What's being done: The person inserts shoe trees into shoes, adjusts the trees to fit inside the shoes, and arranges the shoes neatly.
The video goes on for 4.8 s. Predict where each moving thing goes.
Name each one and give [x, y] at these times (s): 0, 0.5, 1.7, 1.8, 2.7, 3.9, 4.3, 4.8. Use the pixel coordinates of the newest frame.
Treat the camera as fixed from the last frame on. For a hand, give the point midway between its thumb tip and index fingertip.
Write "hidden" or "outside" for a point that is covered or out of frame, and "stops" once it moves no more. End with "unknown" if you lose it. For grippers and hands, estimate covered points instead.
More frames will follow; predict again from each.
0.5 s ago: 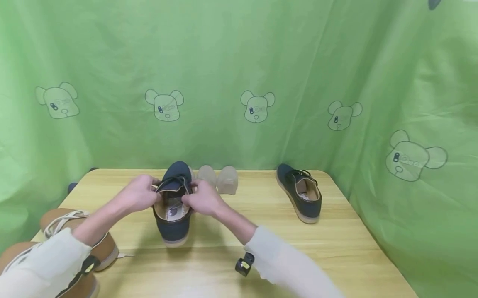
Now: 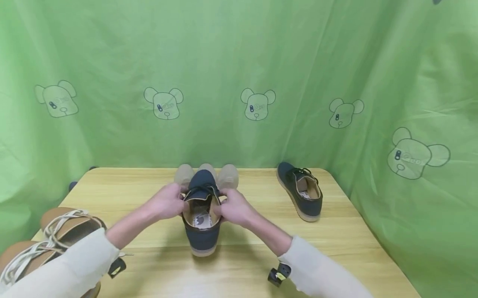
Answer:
navy lace-up shoe: [202, 212] [214, 222] [219, 228] stops
left hand: [203, 202] [215, 211] [221, 213] [222, 213] [227, 212] [234, 226] stops
right hand: [226, 203] [238, 213] [243, 218] [243, 219] [242, 220] [244, 220] [244, 220] [248, 209]

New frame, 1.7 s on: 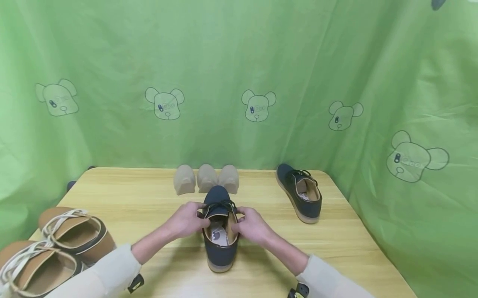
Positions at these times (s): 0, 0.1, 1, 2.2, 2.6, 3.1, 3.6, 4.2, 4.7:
left hand: [222, 214] [222, 214] [227, 212] [234, 227] stops
right hand: [243, 219] [243, 220] [243, 221] [244, 220] [244, 221] [248, 210] [248, 180] [248, 172] [243, 178]

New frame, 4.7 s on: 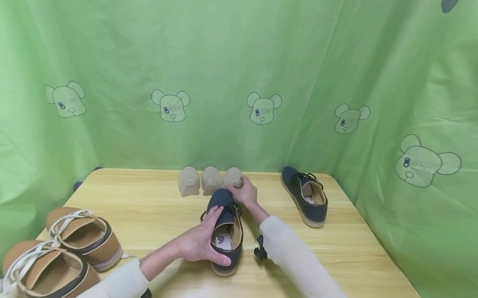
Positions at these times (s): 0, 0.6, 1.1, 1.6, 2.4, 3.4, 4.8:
beige shoe tree: [233, 180] [234, 180] [235, 181] [234, 182] [240, 181] [246, 185] [244, 222]
right hand: [248, 180] [251, 181] [251, 183] [253, 182] [258, 180] [265, 180] [266, 209]

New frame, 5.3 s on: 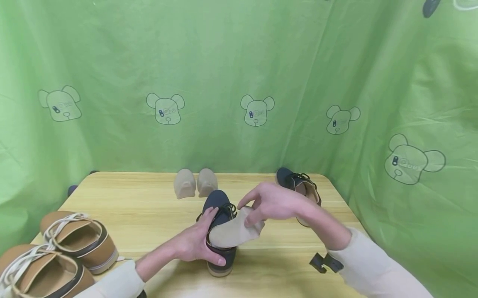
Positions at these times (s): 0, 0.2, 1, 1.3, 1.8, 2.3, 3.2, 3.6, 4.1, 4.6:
beige shoe tree: [235, 229] [236, 230] [227, 233] [220, 236] [216, 236] [218, 232] stops
right hand: [255, 216] [252, 216] [240, 222] [236, 226] [230, 228] [231, 227] [232, 220] [231, 219] [232, 214] [235, 216]

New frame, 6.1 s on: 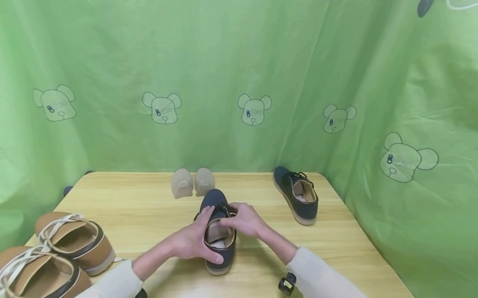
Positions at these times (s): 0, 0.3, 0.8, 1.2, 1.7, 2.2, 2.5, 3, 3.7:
left hand: [229, 228] [229, 228] [229, 227] [229, 227] [229, 228] [229, 227] [229, 227] [219, 212] [223, 223]
right hand: [232, 216] [233, 216] [233, 213] [233, 212] [233, 213] [233, 213] [234, 213] [239, 211] [236, 229]

